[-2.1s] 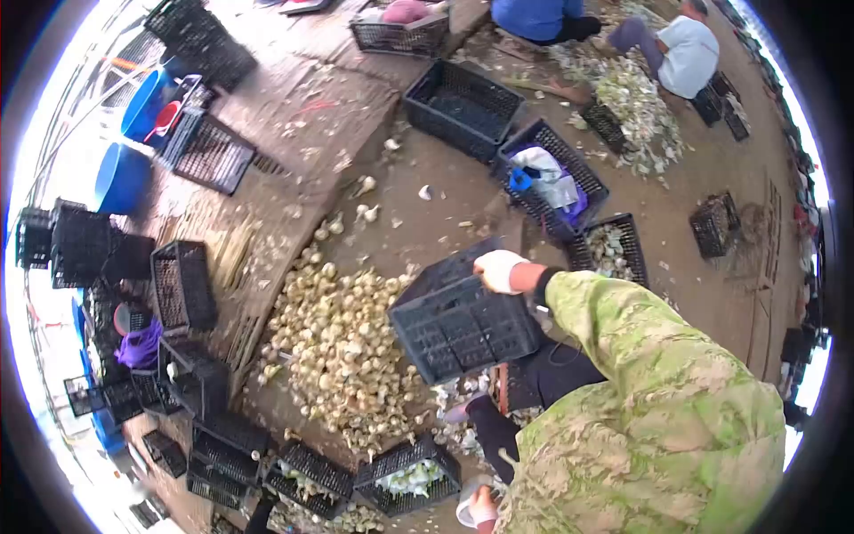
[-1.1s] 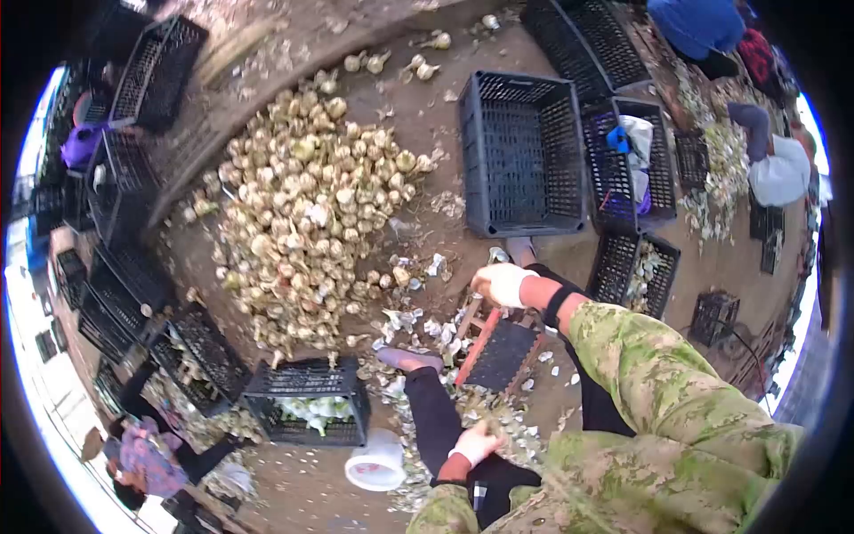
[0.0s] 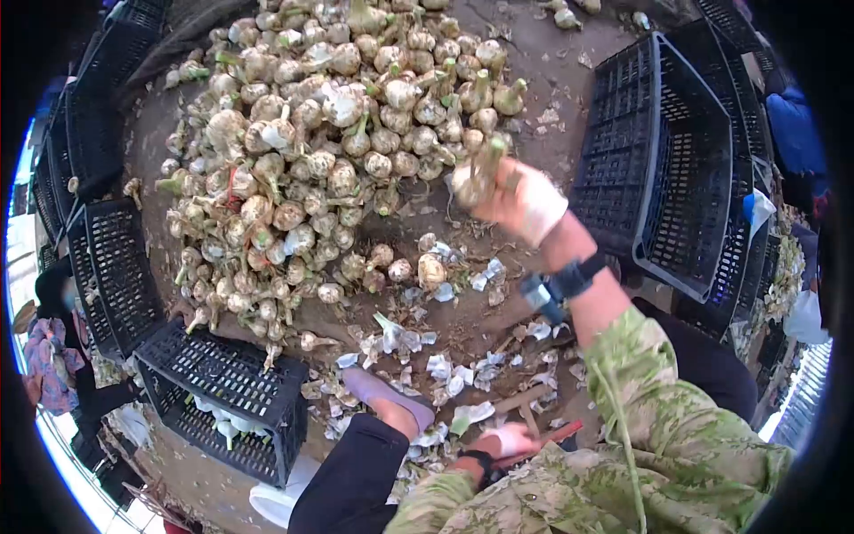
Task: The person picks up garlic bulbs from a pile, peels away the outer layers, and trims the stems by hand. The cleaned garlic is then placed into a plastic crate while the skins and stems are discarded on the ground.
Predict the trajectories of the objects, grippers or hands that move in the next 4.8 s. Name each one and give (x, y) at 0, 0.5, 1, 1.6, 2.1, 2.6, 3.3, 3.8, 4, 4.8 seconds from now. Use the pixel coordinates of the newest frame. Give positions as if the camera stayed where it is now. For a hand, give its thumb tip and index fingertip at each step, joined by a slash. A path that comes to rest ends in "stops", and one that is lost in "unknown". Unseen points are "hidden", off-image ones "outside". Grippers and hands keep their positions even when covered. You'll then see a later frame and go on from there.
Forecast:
garlic bulb: (476, 180) (452, 445) (439, 515) (468, 505) (460, 489) (515, 477) (504, 454) (243, 498) hidden hidden
garlic bulb: (431, 271) (431, 271) (431, 271) (431, 271) (431, 271) (431, 271) (431, 271) (431, 271) (434, 273) (461, 404)
left hand: (534, 441)/(525, 430) (483, 448)/(419, 431) (439, 513)/(418, 524) (449, 512)/(463, 475) (430, 496)/(456, 467) (496, 489)/(500, 492) (378, 489)/(351, 471) (287, 463)/(283, 429) (452, 314)/(428, 273) (484, 452)/(477, 453)
right hand: (498, 161)/(479, 152) (500, 437)/(463, 413) (447, 515)/(442, 494) (496, 505)/(496, 496) (545, 428)/(540, 401) (511, 487)/(506, 456) (517, 465)/(495, 441) (486, 310)/(476, 304) (503, 319)/(490, 313) (490, 437)/(485, 422)

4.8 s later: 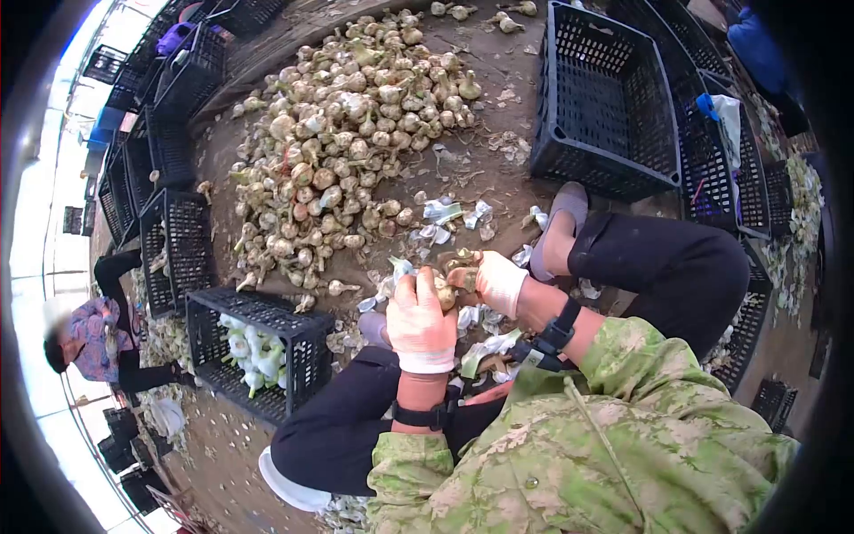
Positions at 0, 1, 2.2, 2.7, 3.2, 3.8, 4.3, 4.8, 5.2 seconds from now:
garlic bulb: (442, 290) (402, 310) (466, 290) (385, 306) hidden hidden hidden hidden hidden
garlic bulb: hidden hidden hidden hidden hidden (322, 205) (443, 271) (445, 318) (432, 328)
left hand: (448, 302)/(424, 269) (349, 331)/(369, 291) (348, 313)/(354, 299) (404, 319)/(371, 290) (302, 241)/(284, 246) (324, 202)/(315, 206) (462, 293)/(420, 255) (458, 332)/(422, 300) (430, 340)/(420, 307)
right hand: (446, 274)/(445, 268) (480, 333)/(470, 278) (468, 309)/(443, 286) (451, 305)/(441, 300) (462, 277)/(453, 272) (469, 264)/(464, 261) (463, 255)/(462, 256) (459, 303)/(454, 291) (456, 326)/(448, 310)

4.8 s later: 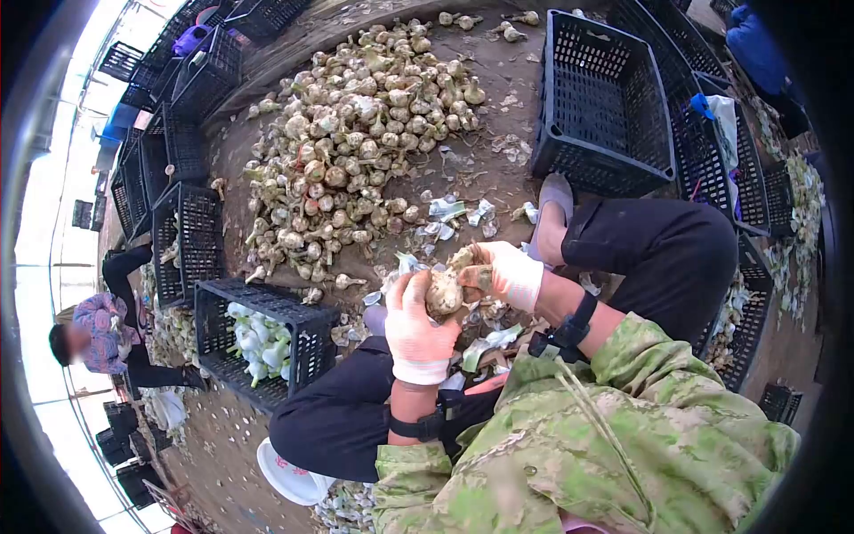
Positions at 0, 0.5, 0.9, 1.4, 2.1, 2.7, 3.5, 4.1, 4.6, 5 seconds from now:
garlic bulb: (444, 292) (433, 304) (449, 289) (397, 281) (468, 275) (474, 252) (479, 267) (244, 316) hidden hidden
garlic bulb: hidden hidden hidden hidden hidden hidden hidden hidden (401, 202) (459, 247)
left hand: (457, 308)/(423, 272) (430, 314)/(422, 285) (472, 293)/(433, 267) (364, 284)/(372, 256) (432, 274)/(430, 266) (439, 290)/(423, 272) (362, 286)/(365, 269) (275, 309)/(285, 280) (421, 213)/(417, 207) (462, 249)/(443, 226)
right hand: (458, 277)/(454, 269) (455, 302)/(448, 287) (460, 295)/(454, 284) (486, 291)/(481, 249) (475, 291)/(461, 254) (487, 264)/(467, 235) (503, 271)/(464, 247) (466, 245)/(460, 249) (476, 246)/(473, 250) (471, 246)/(470, 239)

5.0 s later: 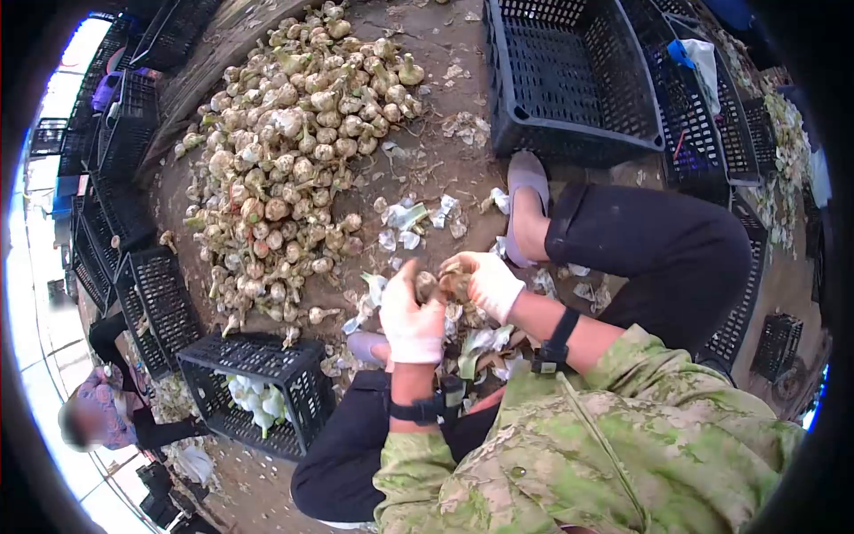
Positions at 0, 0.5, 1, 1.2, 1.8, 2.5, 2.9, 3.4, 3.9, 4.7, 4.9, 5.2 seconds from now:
garlic bulb: (430, 286) (442, 345) (447, 349) (442, 350) (471, 333) hidden hidden hidden hidden hidden hidden hidden
garlic bulb: hidden hidden hidden hidden hidden hidden (327, 253) (366, 228) (767, 184) hidden hidden hidden
garlic bulb: hidden hidden hidden hidden hidden hidden hidden hidden hidden (566, 270) (599, 289) (743, 298)
garlic bulb: hidden hidden hidden hidden hidden hidden hidden hidden hidden (535, 311) (567, 311) (735, 304)
left hand: (433, 286)/(406, 263) (460, 350)/(422, 336) (458, 359)/(426, 345) (448, 367)/(423, 348) (487, 360)/(453, 330) (469, 270)/(445, 250) (342, 246)/(320, 246) (374, 237)/(367, 223) (368, 236)/(355, 221) (566, 325)/(513, 286) (582, 328)/(560, 295) (623, 324)/(633, 268)
right hand: (443, 284)/(440, 271) (439, 329)/(440, 324) (439, 327)/(436, 318) (432, 326)/(433, 318) (469, 329)/(462, 321) (792, 261)/(797, 246) (432, 298)/(432, 290) (426, 260)/(427, 225) (762, 172)/(756, 156) (608, 228)/(562, 236) (622, 259)/(582, 273) (750, 305)/(740, 267)

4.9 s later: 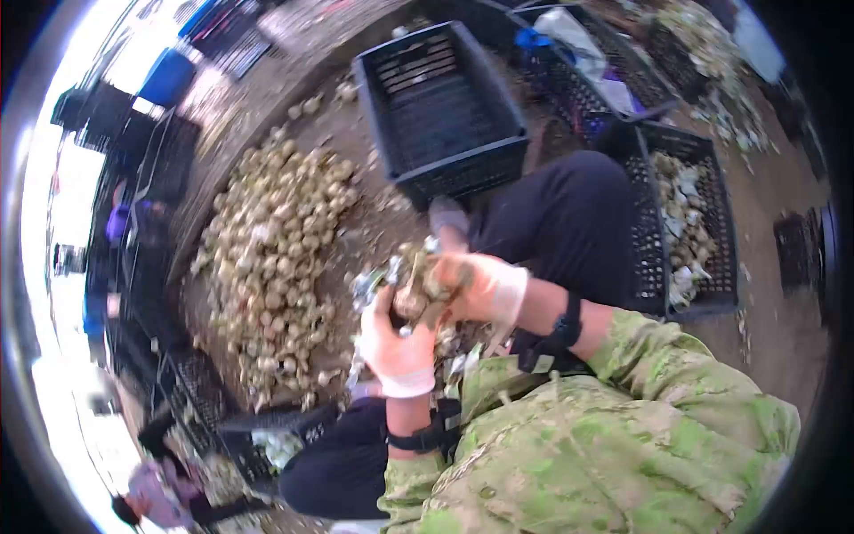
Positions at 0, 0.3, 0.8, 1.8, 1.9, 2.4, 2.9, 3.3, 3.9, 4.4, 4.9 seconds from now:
garlic bulb: (438, 278) (568, 217) hidden hidden hidden hidden hidden hidden hidden hidden hidden
garlic bulb: (410, 299) (531, 228) hidden hidden hidden hidden hidden hidden hidden hidden hidden
garlic bulb: hidden hidden hidden (315, 304) (335, 312) (363, 353) (359, 358) (364, 352) (369, 360) (356, 341) (389, 293)
left hand: (436, 310)/(395, 289) (473, 296)/(442, 250) (398, 319)/(381, 310) (325, 299)/(311, 303) (348, 308)/(324, 307) (381, 357)/(341, 351) (345, 364)/(347, 344) (384, 354)/(342, 343) (341, 363)/(358, 345) (341, 338)/(337, 331) (373, 336)/(345, 333)
right hand: (445, 249)/(420, 271) (565, 218)/(541, 195) (714, 187)/(706, 139) (362, 300)/(365, 297) (360, 303)/(364, 300) (359, 335)/(363, 333) (370, 343)/(364, 338) (359, 334)/(360, 327) (377, 347)/(374, 343) (365, 325)/(358, 316) (397, 282)/(391, 279)

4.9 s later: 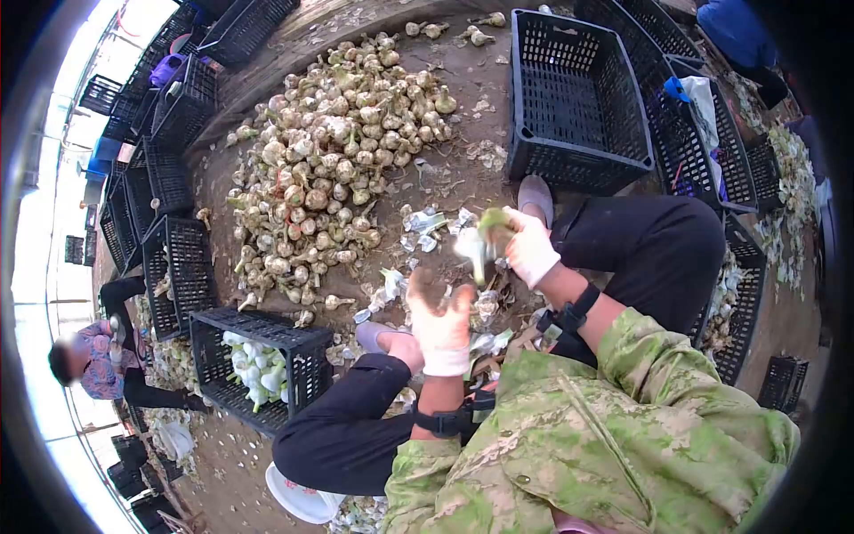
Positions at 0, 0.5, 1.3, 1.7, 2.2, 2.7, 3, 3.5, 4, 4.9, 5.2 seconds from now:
garlic bulb: (472, 244) (464, 250) (463, 274) (475, 287) (477, 291) (474, 301) (479, 285) (590, 121) (574, 96) stops
garlic bulb: hidden hidden hidden hidden hidden hidden hidden hidden (367, 216) (442, 301) (435, 307)
left hand: (460, 284)/(417, 267) (406, 291)/(400, 279) (445, 312)/(421, 264) (461, 291)/(457, 281) (453, 293)/(452, 283) (428, 280)/(423, 276) (394, 292)/(388, 285) (369, 256)/(356, 259) (377, 223)/(361, 215) (458, 308)/(425, 282) (439, 309)/(425, 289)
right hand: (487, 237)/(481, 231) (490, 263)/(477, 253) (472, 287)/(457, 259) (482, 305)/(467, 276) (485, 309)/(467, 277) (490, 306)/(469, 279) (507, 275)/(471, 257) (483, 232)/(463, 241) (459, 243)/(457, 241) (449, 294)/(445, 282) (449, 304)/(443, 290)

